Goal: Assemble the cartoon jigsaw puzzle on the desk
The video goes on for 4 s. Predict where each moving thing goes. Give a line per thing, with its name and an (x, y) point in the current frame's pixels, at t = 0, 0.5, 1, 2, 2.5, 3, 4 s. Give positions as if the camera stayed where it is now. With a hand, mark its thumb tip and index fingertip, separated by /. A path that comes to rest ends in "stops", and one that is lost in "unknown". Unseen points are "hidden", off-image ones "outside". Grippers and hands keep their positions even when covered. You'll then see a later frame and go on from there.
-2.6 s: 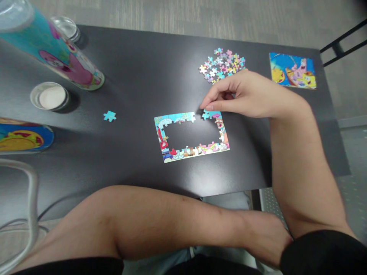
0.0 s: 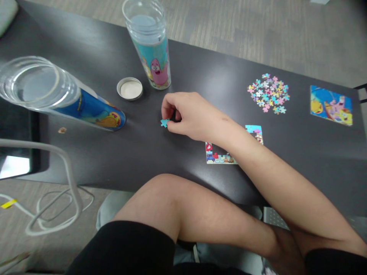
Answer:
turquoise edge puzzle piece: (165, 123) (164, 126) (249, 122) (242, 126) stops
right hand: (174, 122)/(164, 122) (168, 125)/(162, 127) (245, 121)/(250, 118) (241, 129)/(243, 123) (240, 126)/(245, 123) (242, 124)/(246, 122) (264, 92)/(270, 98)

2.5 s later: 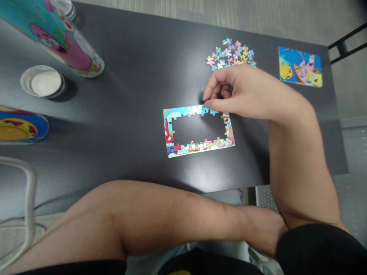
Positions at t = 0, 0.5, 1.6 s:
left hand: (271, 247)/(269, 247) (276, 244)/(270, 253) (277, 250)/(260, 251)
right hand: (204, 110)/(207, 106) (206, 107)/(208, 105) (211, 61)/(226, 70)

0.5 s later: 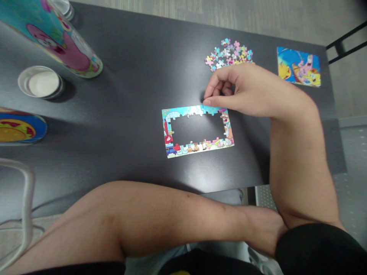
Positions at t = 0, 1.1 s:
left hand: (275, 244)/(270, 253) (276, 250)/(259, 251)
right hand: (205, 107)/(207, 105) (210, 62)/(225, 71)

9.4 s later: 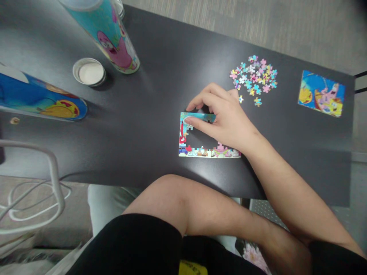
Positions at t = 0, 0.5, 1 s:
left hand: (263, 233)/(264, 234) (274, 221)/(270, 215) unknown
right hand: (186, 117)/(187, 112) (265, 62)/(259, 71) (229, 101)/(233, 93)

